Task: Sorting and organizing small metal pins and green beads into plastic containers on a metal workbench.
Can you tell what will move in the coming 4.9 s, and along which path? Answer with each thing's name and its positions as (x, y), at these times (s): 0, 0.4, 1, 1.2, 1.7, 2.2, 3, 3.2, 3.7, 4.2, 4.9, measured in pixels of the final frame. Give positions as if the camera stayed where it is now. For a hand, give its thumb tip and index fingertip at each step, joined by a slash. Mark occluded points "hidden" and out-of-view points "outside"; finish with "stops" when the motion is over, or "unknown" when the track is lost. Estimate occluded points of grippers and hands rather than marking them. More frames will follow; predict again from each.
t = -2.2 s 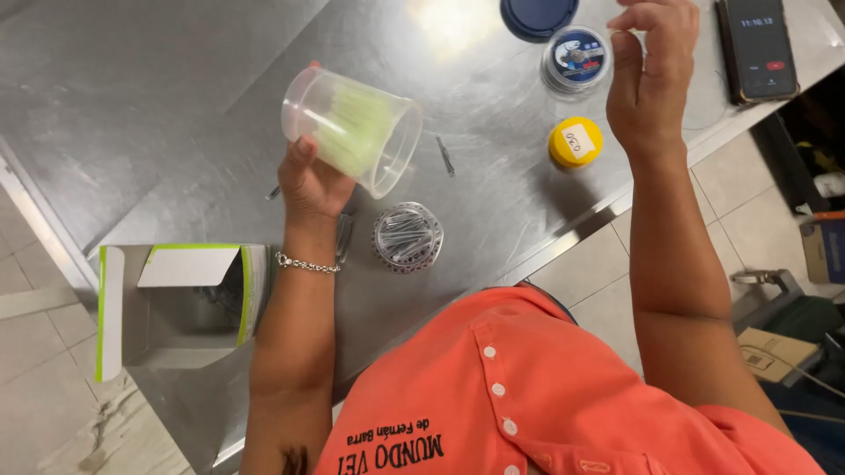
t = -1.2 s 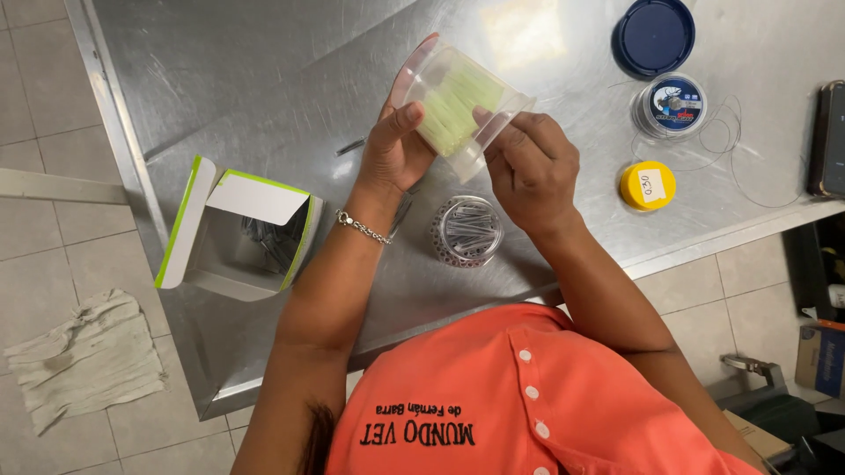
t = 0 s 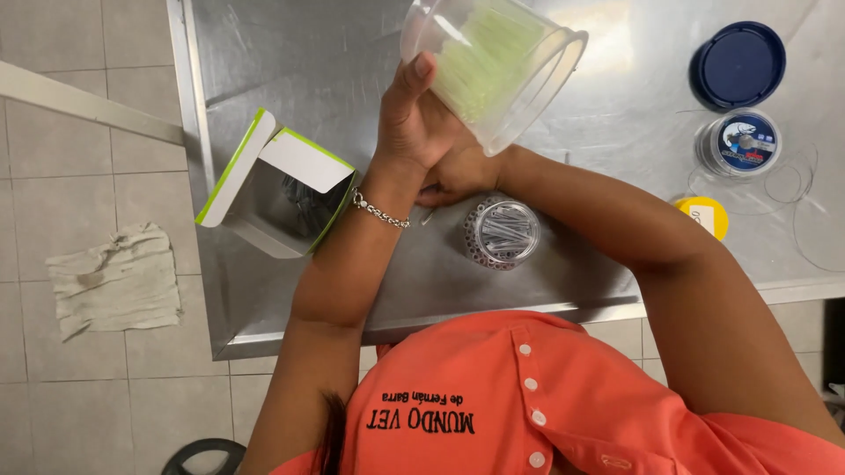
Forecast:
clear plastic tub of green pieces: (491, 63) (492, 65) (508, 76) (507, 79) (508, 82) (509, 81) (507, 78) (508, 78) (490, 63) stops
small bunch of capped metal pins: (466, 177) (481, 162) (556, 174) (556, 178) (590, 175) (590, 175) (590, 175) (590, 175) (590, 175) hidden hidden
capped metal pin: hidden hidden hidden hidden (575, 137) (548, 104) (529, 59) (522, 63) hidden hidden hidden
capped metal pin: hidden hidden hidden hidden hidden hidden hidden hidden hidden (540, 130) (522, 87)
left hand: (430, 58)/(466, 16) (441, 61)/(471, 28) (460, 56)/(487, 37) (461, 53)/(493, 43) (470, 58)/(495, 48) (468, 57)/(500, 48) (472, 64)/(505, 53) (471, 62)/(503, 51) (445, 50)/(469, 31) (449, 52)/(471, 30) (450, 53)/(475, 34)
right hand: (416, 198)/(417, 192) (478, 183)/(477, 181) (553, 184)/(544, 167) (549, 186)/(544, 174) (593, 154)/(571, 123) (568, 113)/(563, 106) (534, 99)/(525, 91) (537, 95)/(529, 79) (567, 121)/(558, 95) (558, 135)/(566, 134) (537, 101)/(540, 80)

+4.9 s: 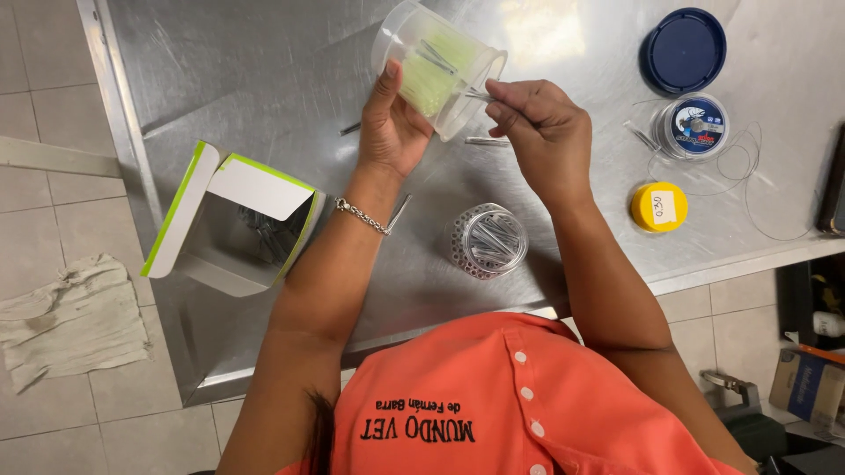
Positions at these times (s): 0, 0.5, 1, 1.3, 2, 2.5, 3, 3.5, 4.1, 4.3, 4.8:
clear plastic tub of green pieces: (437, 69) (449, 75) (453, 77) (452, 78) (431, 72) (388, 46) (376, 38) (410, 51) (437, 66) stops
capped metal pin: (473, 94) (443, 88) (434, 84) (434, 87) hidden hidden hidden hidden hidden hidden hidden
capped metal pin: hidden hidden hidden hidden hidden hidden hidden (496, 58) (433, 94) (447, 95) (451, 105)
left hand: (395, 65)/(420, 41) (407, 71)/(441, 54) (412, 71)/(441, 52) (409, 74)/(439, 54) (381, 69)/(405, 41) (332, 45)/(359, 13) (318, 48)/(348, 1) (360, 54)/(388, 29) (392, 68)/(428, 50) (390, 68)/(425, 47) (387, 68)/(419, 46)
right hand: (490, 107)/(490, 86) (464, 113)/(467, 100) (462, 117)/(455, 106) (478, 124)/(458, 106) (526, 123)/(544, 101) (530, 88)/(530, 69) (419, 28)/(422, 19) (527, 68)/(511, 48) (463, 105)/(454, 105) (479, 106)/(472, 97) (485, 112)/(477, 102)

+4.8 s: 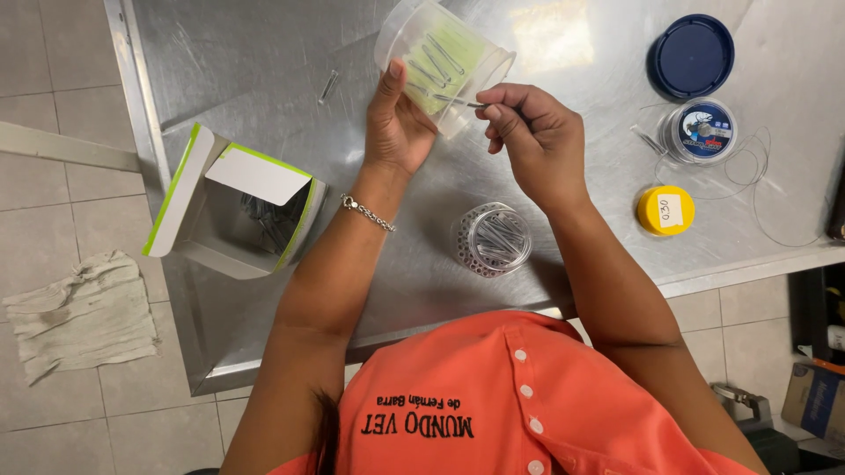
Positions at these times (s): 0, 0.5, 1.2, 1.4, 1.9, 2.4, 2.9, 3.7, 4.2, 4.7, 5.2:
clear plastic tub of green pieces: (442, 63) (448, 67) (452, 72) (450, 73) (441, 67) (451, 72) (452, 71) (450, 75) (393, 42) (369, 51) (407, 39)
capped metal pin: (648, 140) (648, 140) (648, 140) (648, 140) (623, 123) (592, 103) (478, 105) hidden hidden hidden hidden
capped metal pin: (458, 100) (456, 87) (432, 96) hidden hidden hidden hidden hidden hidden hidden hidden
left hand: (396, 63)/(428, 43) (404, 66)/(436, 48) (406, 72)/(437, 51) (403, 71)/(433, 53) (392, 67)/(418, 35) (402, 71)/(431, 42) (403, 70)/(436, 50) (401, 73)/(432, 51) (320, 34)/(360, 8) (285, 30)/outside (335, 22)/(364, 8)
right hand: (491, 108)/(483, 98) (480, 103)/(478, 96) (479, 130)/(447, 114) (493, 128)/(461, 106) (620, 129)/(626, 127) (602, 111)/(603, 100) (481, 120)/(491, 114) (490, 118)/(489, 111) (425, 102)/(423, 101) (369, 148)/(374, 147) (544, 63)/(523, 51)

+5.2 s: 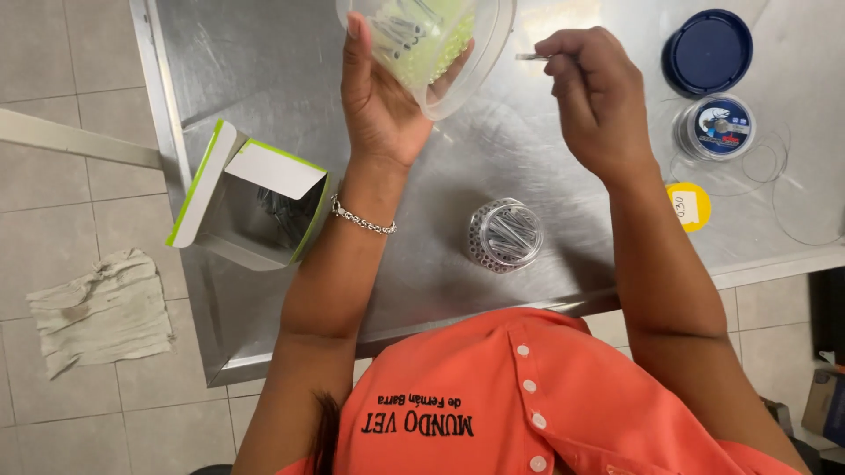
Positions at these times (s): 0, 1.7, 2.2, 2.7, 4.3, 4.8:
clear plastic tub of green pieces: (426, 40) (462, 65) (418, 48) (423, 49) (427, 69) (425, 67)
white and green cardboard box: (255, 198) (184, 145) (637, 44) (650, 104) hidden hidden
capped metal pin: hidden hidden hidden hidden (477, 160) (480, 126)
left hand: (356, 23)/(384, 10) (408, 57)/(441, 41) (370, 44)/(396, 19) (378, 46)/(398, 21) (380, 62)/(406, 42) (374, 59)/(406, 41)
right hand: (562, 62)/(541, 51) (342, 127)/(324, 119) (731, 53)/(738, 59) (617, 150)/(593, 138) unknown

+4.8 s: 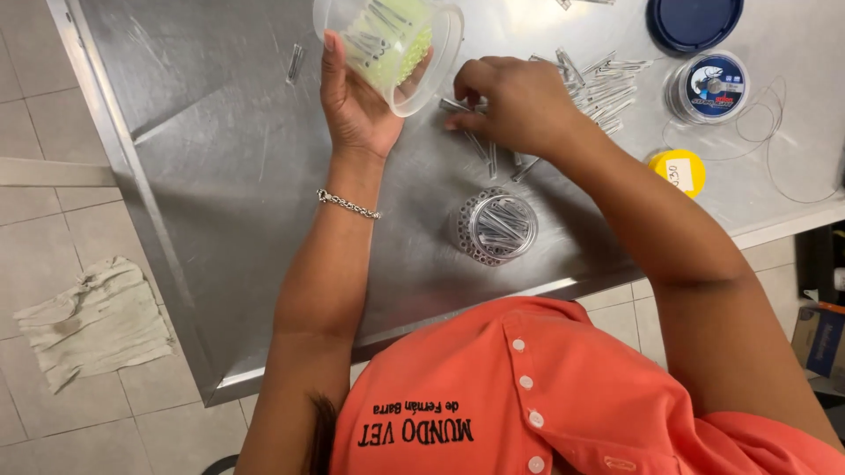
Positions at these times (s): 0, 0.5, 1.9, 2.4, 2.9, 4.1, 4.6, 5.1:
clear plastic tub of green pieces: (388, 44) (399, 45) (406, 49) (419, 52) (426, 53) (427, 50) (423, 46) (440, 55)
capped metal pin: (456, 106) (485, 77) hidden hidden hidden hidden hidden hidden
capped metal pin: hidden (483, 101) (484, 107) (493, 92) (468, 64) hidden hidden hidden
capped metal pin: hidden hidden hidden hidden hidden hidden (505, 62) (482, 51)
left hand: (330, 40)/(364, 16) (343, 44)/(373, 22) (349, 51)/(378, 25) (364, 50)/(396, 25) (374, 50)/(406, 30) (376, 46)/(410, 26) (371, 45)/(402, 19) (391, 51)/(417, 25)
right hand: (456, 123)/(469, 97) (498, 84)/(504, 76) (507, 107)/(510, 101) (500, 97)/(502, 97) (475, 75)/(492, 86) (470, 148)/(481, 128) (518, 77)/(529, 76) (491, 57)/(498, 59)

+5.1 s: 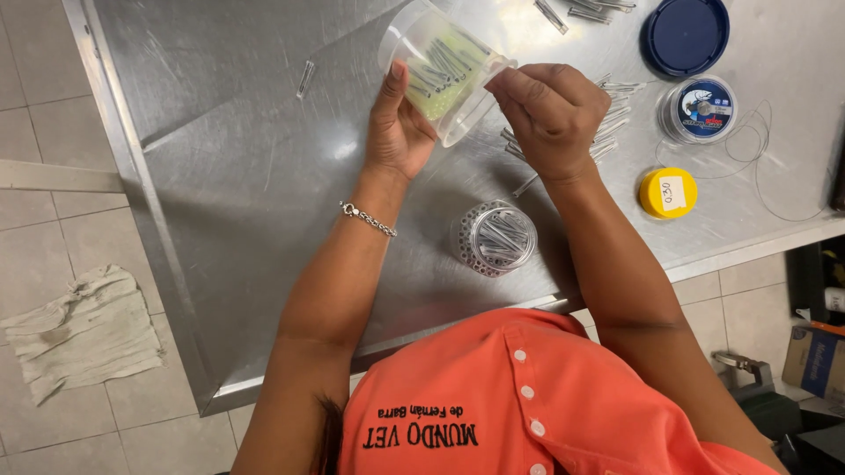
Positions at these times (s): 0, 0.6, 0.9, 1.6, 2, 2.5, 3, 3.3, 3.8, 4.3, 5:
capped metal pin: hidden hidden hidden (499, 82) (478, 72) hidden hidden hidden hidden hidden hidden
capped metal pin: hidden hidden hidden (510, 163) (510, 163) (510, 163) (518, 93) (493, 89) hidden hidden hidden
capped metal pin: hidden hidden hidden hidden hidden hidden hidden hidden hidden (554, 129) (538, 97)
right hand: (495, 74)/(501, 76) (529, 118)/(528, 115) (512, 138)/(517, 130) (497, 93)/(512, 94) (496, 74)/(503, 78) (528, 126)/(542, 128) (525, 107)/(538, 102) (494, 108)/(509, 93) (512, 94)/(518, 81) (545, 131)/(551, 117) (546, 103)/(525, 94)

